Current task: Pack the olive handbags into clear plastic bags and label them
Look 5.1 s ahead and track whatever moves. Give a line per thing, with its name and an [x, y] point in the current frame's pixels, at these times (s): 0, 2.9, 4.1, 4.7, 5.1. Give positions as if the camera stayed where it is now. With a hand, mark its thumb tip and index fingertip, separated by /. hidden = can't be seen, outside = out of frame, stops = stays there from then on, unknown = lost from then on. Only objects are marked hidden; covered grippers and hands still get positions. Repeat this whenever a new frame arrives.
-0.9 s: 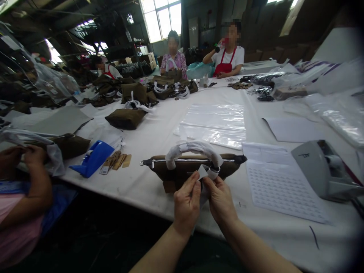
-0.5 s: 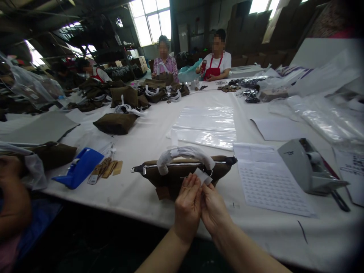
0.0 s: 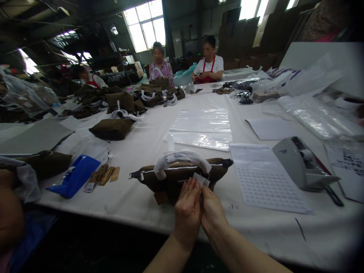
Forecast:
olive handbag with wrapped handles: [179, 179] [179, 176] [177, 180] [177, 180] [170, 182]
left hand: [198, 194]/[201, 183] [209, 190]/[210, 197] [199, 183]/[203, 188] unknown
right hand: [199, 183]/[197, 183] [267, 178]/[268, 187] [203, 189]/[204, 193] [215, 183]/[218, 178] [164, 146]/[162, 136]

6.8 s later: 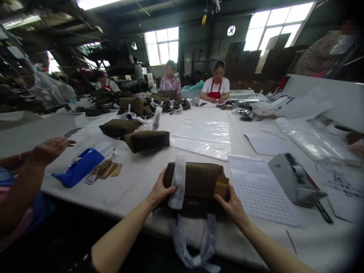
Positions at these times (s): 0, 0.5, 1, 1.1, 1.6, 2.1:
olive handbag with wrapped handles: [195, 190] [197, 182] [196, 181] [197, 181] [197, 180] [195, 174]
left hand: [176, 187]/[167, 167] [177, 182]/[169, 169] [177, 183]/[169, 169] [177, 182]/[170, 169] [193, 188]/[194, 171] [187, 177]/[188, 163]
right hand: [216, 194]/[224, 180] [227, 180]/[230, 172] [237, 196]/[229, 189] [225, 181]/[225, 183] [212, 172]/[207, 164] [202, 177]/[203, 163]

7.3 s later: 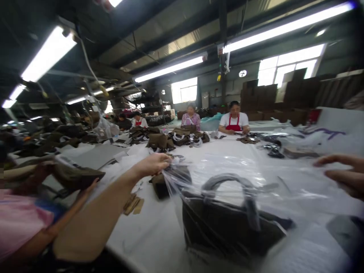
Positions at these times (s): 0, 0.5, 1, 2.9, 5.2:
olive handbag with wrapped handles: [230, 224] [222, 209] [217, 215] [228, 216] [216, 210]
clear plastic bag: [242, 205] [232, 192] [220, 204] [225, 207] [220, 197]
left hand: [173, 169]/[175, 167] [173, 158]/[171, 160] [184, 165]/[185, 165] [227, 187]/[226, 191] [170, 175]/[174, 166]

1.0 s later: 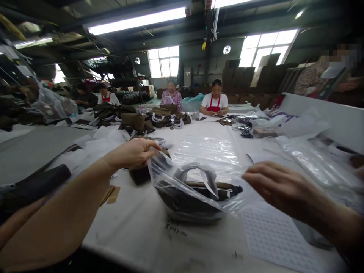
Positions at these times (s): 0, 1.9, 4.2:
olive handbag with wrapped handles: [195, 199] [204, 197] [193, 192]
clear plastic bag: [198, 188] [202, 188] [198, 179]
left hand: [158, 151]/[161, 151] [206, 171]/[205, 175] [142, 163]/[148, 151]
right hand: [251, 180]/[244, 175] [212, 177]/[212, 165] [253, 170]/[248, 165]

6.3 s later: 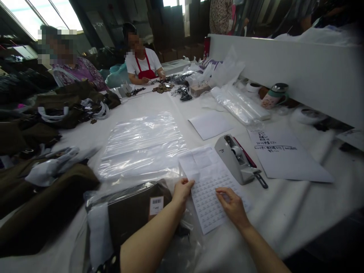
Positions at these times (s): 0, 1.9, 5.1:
olive handbag with wrapped handles: [128, 221] [128, 221] [102, 267]
clear plastic bag: [136, 227] [136, 227] [124, 228]
right hand: [218, 193]/[216, 190] [199, 181]/[200, 178] [195, 197]/[195, 188]

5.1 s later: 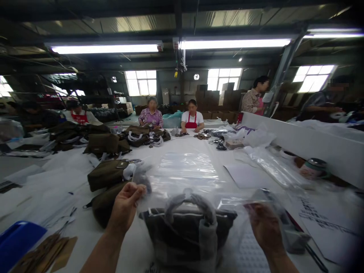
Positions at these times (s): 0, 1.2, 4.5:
olive handbag with wrapped handles: [188, 234] [184, 199] [191, 226]
clear plastic bag: [192, 221] [186, 215] [194, 250]
left hand: [142, 190]/[138, 188] [142, 232]/[145, 240] [181, 245]/[178, 230]
right hand: [256, 206]/[252, 205] [234, 224]/[235, 233] [178, 227]/[179, 216]

